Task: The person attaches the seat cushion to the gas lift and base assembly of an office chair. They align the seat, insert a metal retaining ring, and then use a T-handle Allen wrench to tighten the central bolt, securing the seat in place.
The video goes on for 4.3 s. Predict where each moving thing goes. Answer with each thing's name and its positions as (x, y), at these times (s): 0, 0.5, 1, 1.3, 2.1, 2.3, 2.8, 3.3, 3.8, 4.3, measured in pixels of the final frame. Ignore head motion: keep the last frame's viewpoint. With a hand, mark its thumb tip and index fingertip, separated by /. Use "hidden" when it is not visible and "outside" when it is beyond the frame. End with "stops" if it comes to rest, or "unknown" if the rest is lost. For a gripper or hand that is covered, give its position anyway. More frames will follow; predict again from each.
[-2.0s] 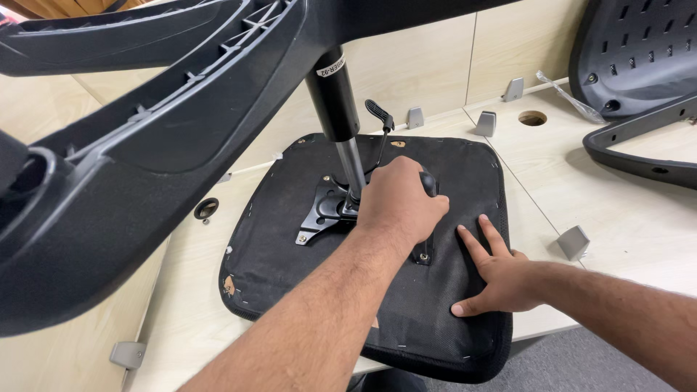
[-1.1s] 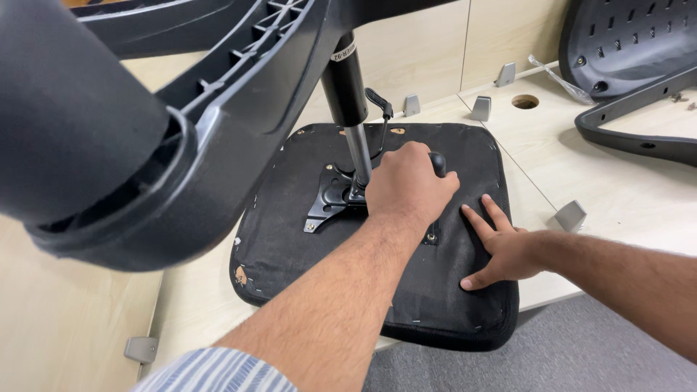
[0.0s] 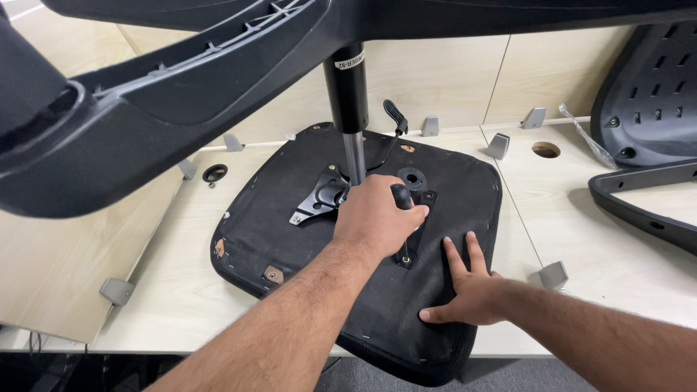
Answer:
black-handled screwdriver: (403, 203) (413, 205) (417, 198) (422, 198) (427, 204) (437, 207) (408, 201) (412, 203) (402, 247) (321, 221)
left hand: (422, 214)/(405, 219) (417, 237)/(421, 226) (421, 217)/(408, 207) (417, 222)/(415, 211) (421, 225)/(412, 214) (424, 224)/(417, 215) (409, 245)/(420, 232) (416, 224)/(402, 217) (426, 269)/(417, 259) (317, 244)/(318, 208)

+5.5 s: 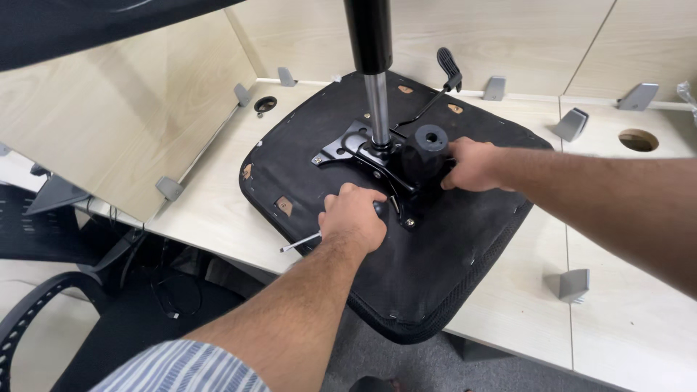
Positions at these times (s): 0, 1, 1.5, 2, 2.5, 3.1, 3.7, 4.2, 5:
black-handled screwdriver: (327, 233) (399, 201) (402, 220) (336, 90) (359, 87) (374, 84) (363, 110) (354, 130) (340, 208)
black office chair seat with gas lift and wheeled base: (381, 145) (381, 150) (379, 152) (377, 151) (373, 159) (380, 169) (366, 163) (364, 160) (377, 150)
left hand: (375, 227)/(385, 200) (397, 216)/(391, 202) (447, 189)/(441, 193) (372, 90)/(343, 66) (393, 85)/(381, 67) (409, 84)/(400, 67) (394, 79)/(387, 59) (392, 71)/(382, 39) (353, 221)/(346, 224)
right hand: (442, 186)/(439, 155) (437, 206)/(445, 187) (451, 199)/(442, 193) (436, 188)/(431, 145) (411, 198)/(421, 167) (390, 214)/(416, 189) (347, 206)/(370, 209) (340, 200)/(363, 203) (437, 226)/(435, 222)

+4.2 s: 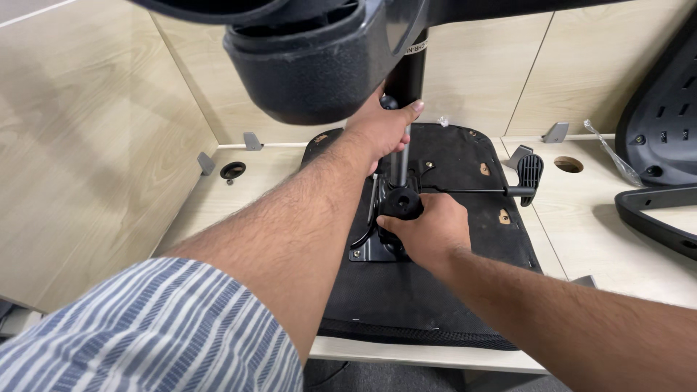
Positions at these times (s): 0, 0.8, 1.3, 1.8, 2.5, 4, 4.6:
black-handled screwdriver: (381, 159) (359, 237) (360, 237) (362, 237) (359, 243) (463, 163) (480, 183)
small metal screw: hidden (456, 243) hidden hidden hidden (443, 249) (446, 245)
left hand: (422, 106)/(400, 81) (376, 248)/(367, 252) (379, 245)/(360, 236) (379, 244)/(363, 239) (377, 248)/(367, 258) (501, 139)/(503, 135) (517, 178)/(519, 173)
right hand: (381, 224)/(400, 225) (458, 241)/(453, 237) (440, 246)/(446, 244) (439, 247)/(451, 247) (439, 251)/(449, 250) (463, 230)/(450, 208) (452, 230)/(451, 228)

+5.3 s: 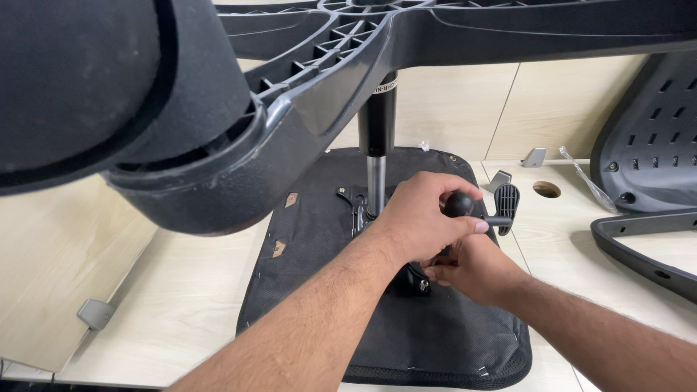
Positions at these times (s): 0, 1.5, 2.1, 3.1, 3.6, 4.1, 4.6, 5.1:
black-handled screwdriver: (451, 224) (446, 240) (440, 240) (446, 238) (444, 235) (456, 232) (454, 223) (448, 226)
left hand: (487, 228)/(480, 199) (466, 226)/(478, 197) (454, 228)/(472, 207) (474, 219)/(472, 203) (474, 214)/(466, 199) (480, 220)/(479, 203) (484, 217)/(482, 212) (471, 205)/(472, 189)

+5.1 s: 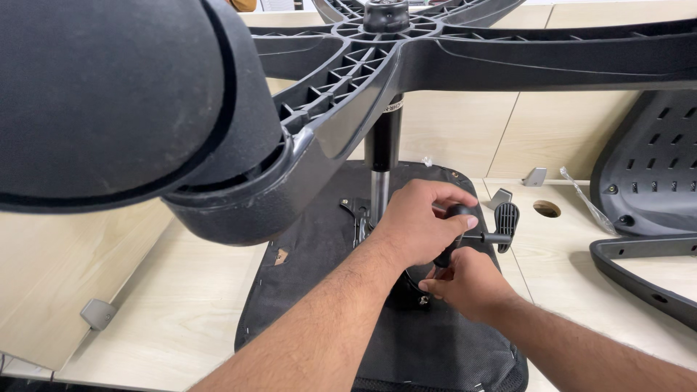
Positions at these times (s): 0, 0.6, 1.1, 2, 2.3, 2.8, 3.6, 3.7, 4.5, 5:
black-handled screwdriver: (449, 242) (448, 246) (453, 249) (449, 241) (442, 234) (457, 255) (441, 232) (438, 229) (441, 236) (436, 244)
left hand: (472, 222)/(474, 207) (468, 225)/(473, 203) (476, 232)/(479, 211) (459, 235)/(481, 214) (460, 233)/(478, 213) (476, 277)/(492, 255) (452, 233)/(459, 211) (448, 233)/(459, 212) (456, 234)/(467, 208) (446, 245)/(456, 233)
right hand: (422, 286)/(438, 288) (423, 288)/(433, 291) (418, 289)/(434, 293) (430, 303)/(431, 291) (444, 347)/(453, 286) (439, 354)/(457, 290) (434, 344)/(448, 278) stops

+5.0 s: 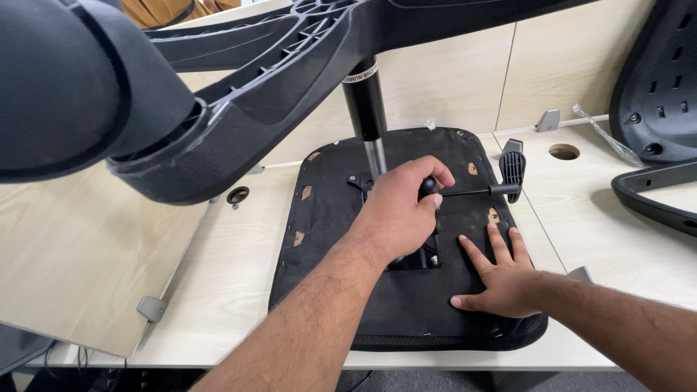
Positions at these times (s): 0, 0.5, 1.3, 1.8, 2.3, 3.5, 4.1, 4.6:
black-handled screwdriver: (429, 200) (406, 244) (407, 242) (405, 250) (409, 246) (412, 245) (394, 239) (385, 241)
left hand: (439, 200)/(447, 187) (396, 194)/(401, 186) (396, 192)/(398, 186) (397, 195)/(398, 187) (399, 194)/(400, 188) (402, 194)/(406, 196) (397, 174)/(403, 181) (389, 178)/(393, 191)
right hand: (451, 304)/(462, 240) (433, 259)/(433, 254) (429, 264)/(449, 263) (433, 268)/(447, 268) (438, 260)/(446, 261) (437, 262)/(449, 254) stops

